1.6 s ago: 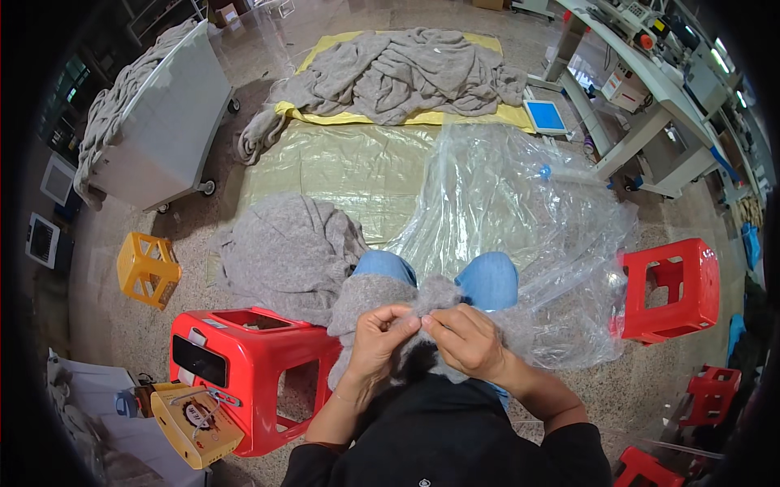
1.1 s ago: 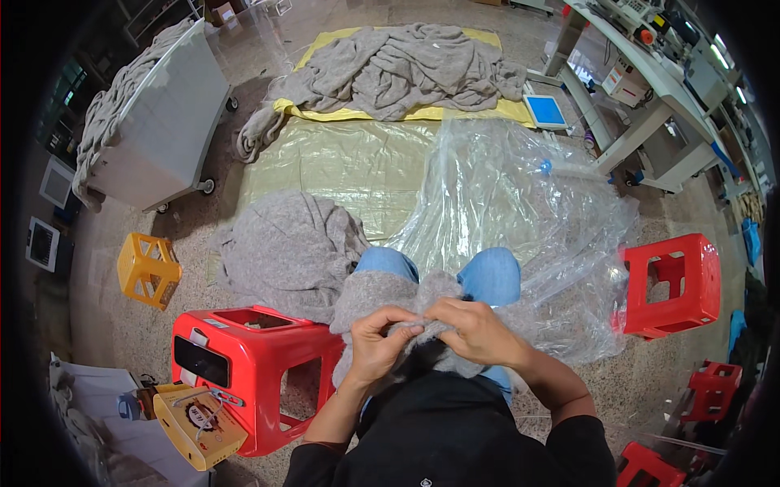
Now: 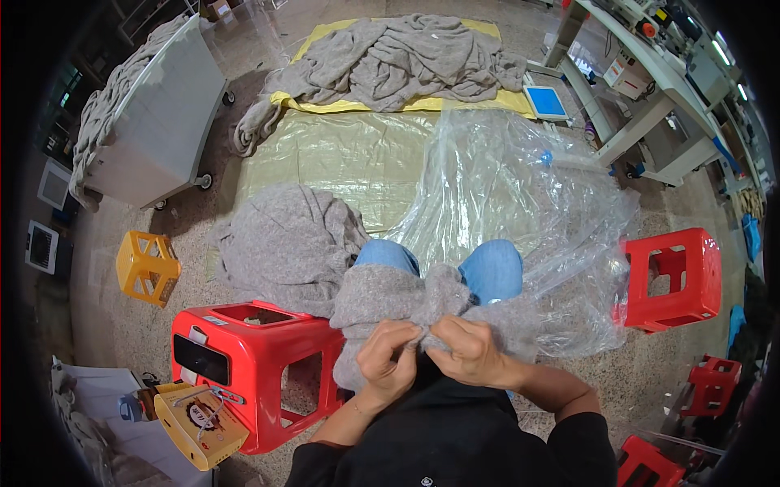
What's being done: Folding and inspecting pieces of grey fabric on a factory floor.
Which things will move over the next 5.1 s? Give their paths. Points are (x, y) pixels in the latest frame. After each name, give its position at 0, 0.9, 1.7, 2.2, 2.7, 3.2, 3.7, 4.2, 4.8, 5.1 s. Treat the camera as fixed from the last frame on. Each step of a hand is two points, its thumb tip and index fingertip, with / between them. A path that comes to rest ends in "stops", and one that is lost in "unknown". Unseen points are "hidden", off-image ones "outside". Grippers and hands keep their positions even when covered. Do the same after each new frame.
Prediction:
grey knitted garment: (420, 302) (417, 302) (415, 301) (418, 300) (420, 301) (427, 315) (718, 300) (557, 188) (326, 10) hidden
left hand: (417, 334)/(415, 331) (400, 314)/(402, 311) (418, 330)/(416, 319) (415, 341)/(415, 336) (411, 337)/(416, 334) (383, 314)/(378, 293) (415, 307)/(412, 302) (383, 310)/(379, 302) (355, 292)/(341, 278) (347, 302)/(339, 290)
right hand: (430, 346)/(437, 338) (448, 330)/(438, 316) (446, 327)/(431, 313) (445, 350)/(443, 340) (434, 341)/(439, 334) (499, 318)/(473, 301) unknown

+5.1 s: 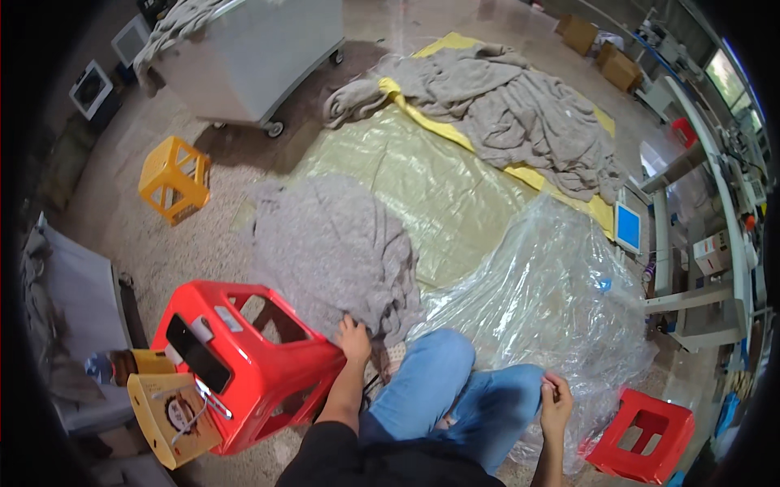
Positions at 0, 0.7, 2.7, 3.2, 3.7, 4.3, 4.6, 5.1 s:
grey knitted garment: (341, 258) (343, 266) (450, 398) (452, 411) outside outside (469, 435) (472, 421)
left hand: (365, 337)/(362, 321) (341, 295)/(337, 279) (491, 435)/(476, 425) (400, 405)/(417, 396) outside outside/(372, 476) (450, 449)/(454, 440) (438, 425)/(444, 419)
right hand: (542, 385)/(544, 375) (515, 383)/(515, 374) (532, 365)/(539, 365) (524, 365)/(534, 362) unknown

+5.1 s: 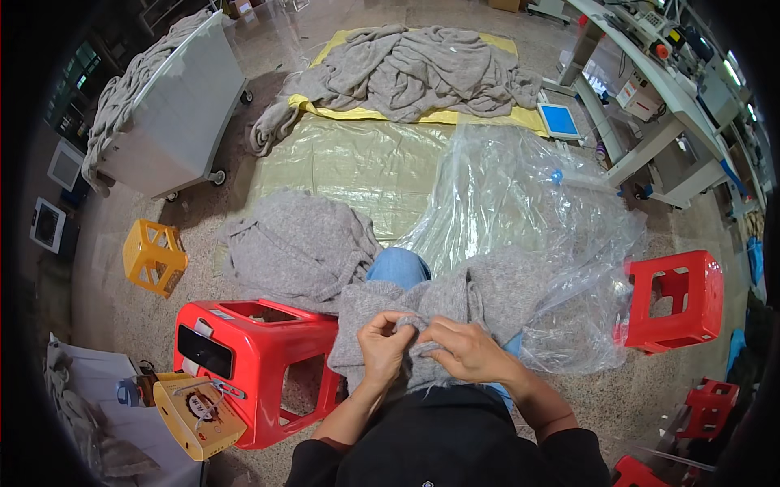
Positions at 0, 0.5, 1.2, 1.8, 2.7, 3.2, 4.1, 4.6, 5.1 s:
left hand: (410, 327)/(411, 318) (406, 325)/(403, 313) (411, 322)/(416, 313) (418, 331)/(418, 322) (409, 340)/(425, 315) (404, 310)/(414, 310) (426, 323)/(426, 310) (414, 314)/(407, 312) (365, 302)/(367, 294)
right hand: (433, 355)/(424, 342) (428, 354)/(419, 339) (437, 351)/(436, 338) (443, 334)/(439, 322) (464, 320)/(460, 311) (467, 297)/(461, 269) (430, 300)/(434, 301) (424, 312)/(429, 311) (490, 307)/(488, 291)

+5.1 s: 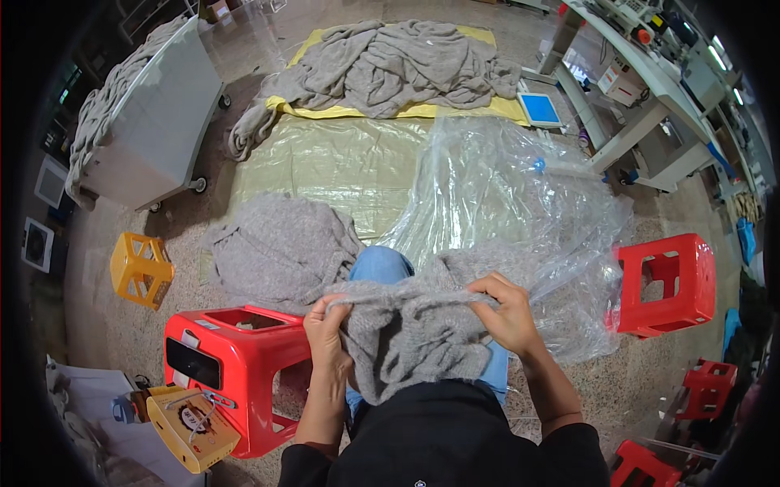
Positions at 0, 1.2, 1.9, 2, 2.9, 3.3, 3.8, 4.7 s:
grey knitted garment: (424, 321) (420, 305) stops
left hand: (345, 304)/(347, 296) (403, 318)/(408, 316) (410, 333)/(399, 322) (406, 333)/(397, 323) (410, 352)/(399, 342) (403, 346)/(398, 339) stops
right hand: (474, 303)/(470, 287) (437, 333)/(429, 321) (437, 329)/(420, 315) (436, 329)/(418, 312) (429, 347)/(420, 338) (429, 352)/(421, 339) (419, 354)/(415, 338) (424, 348)/(418, 332)

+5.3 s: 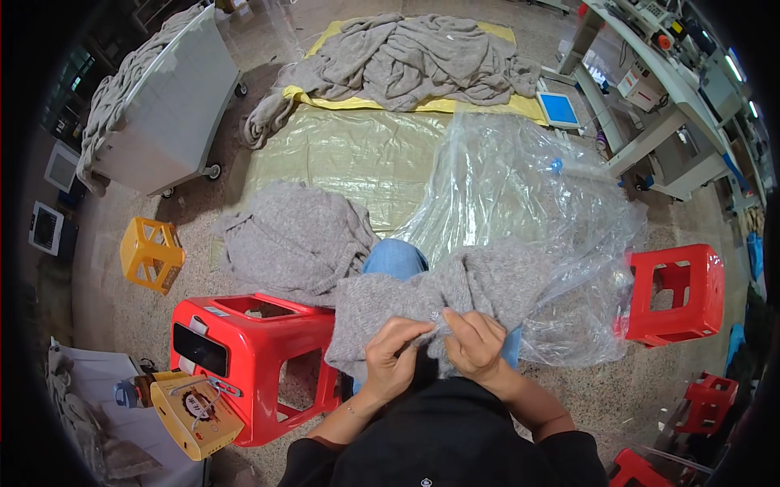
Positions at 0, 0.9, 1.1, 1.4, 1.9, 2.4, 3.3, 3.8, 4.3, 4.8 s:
grey knitted garment: (434, 298) (431, 312) (433, 310) (432, 309) (433, 305) (443, 296) (434, 315) (436, 299) stops
left hand: (417, 340)/(427, 327) (398, 316)/(404, 315) (411, 322)/(413, 322) (422, 333)/(419, 323) (412, 318)/(408, 312) (398, 318)/(394, 315) (380, 309)/(385, 309) (412, 323)/(412, 316) (411, 337)/(415, 332) (405, 333)/(405, 332)
right hand: (451, 330)/(450, 313) (456, 311)/(452, 292) (425, 324)/(426, 314) (427, 310)/(428, 316) (422, 317)/(427, 315) (411, 340)/(420, 330) (501, 308)/(490, 293) (439, 336)/(430, 324) (445, 340)/(429, 326) (433, 347)/(429, 331)

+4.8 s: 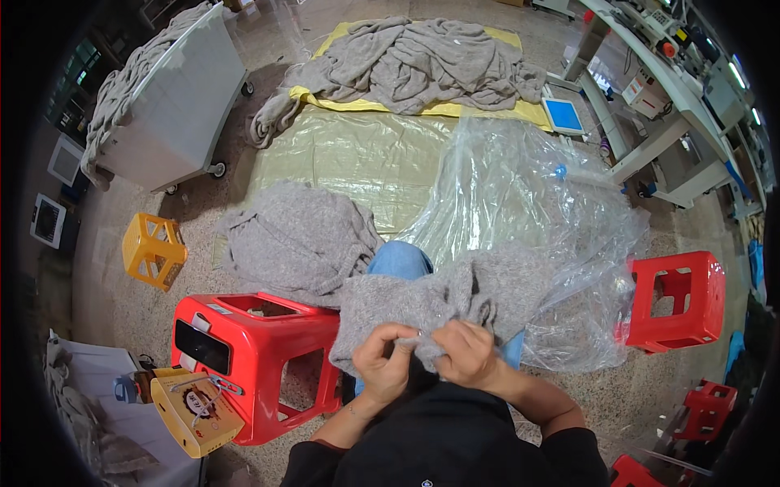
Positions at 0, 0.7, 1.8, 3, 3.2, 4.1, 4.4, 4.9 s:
grey knitted garment: (439, 301) (438, 303) (432, 316) (443, 316) (444, 311) (441, 310) (441, 305) (437, 317)
left hand: (411, 334)/(411, 333) (419, 341)/(412, 332) (375, 329)/(387, 315) (391, 296)/(375, 273) (438, 321)/(435, 298) (436, 312)/(429, 302) (412, 306)/(412, 299) (359, 296)/(355, 287)
right hand: (438, 349)/(435, 333) (449, 347)/(436, 336) (472, 319)/(464, 309) (464, 304)/(464, 315) (459, 305)/(456, 312) (441, 301)/(446, 302) (429, 321)/(433, 316) (482, 318)/(482, 305)

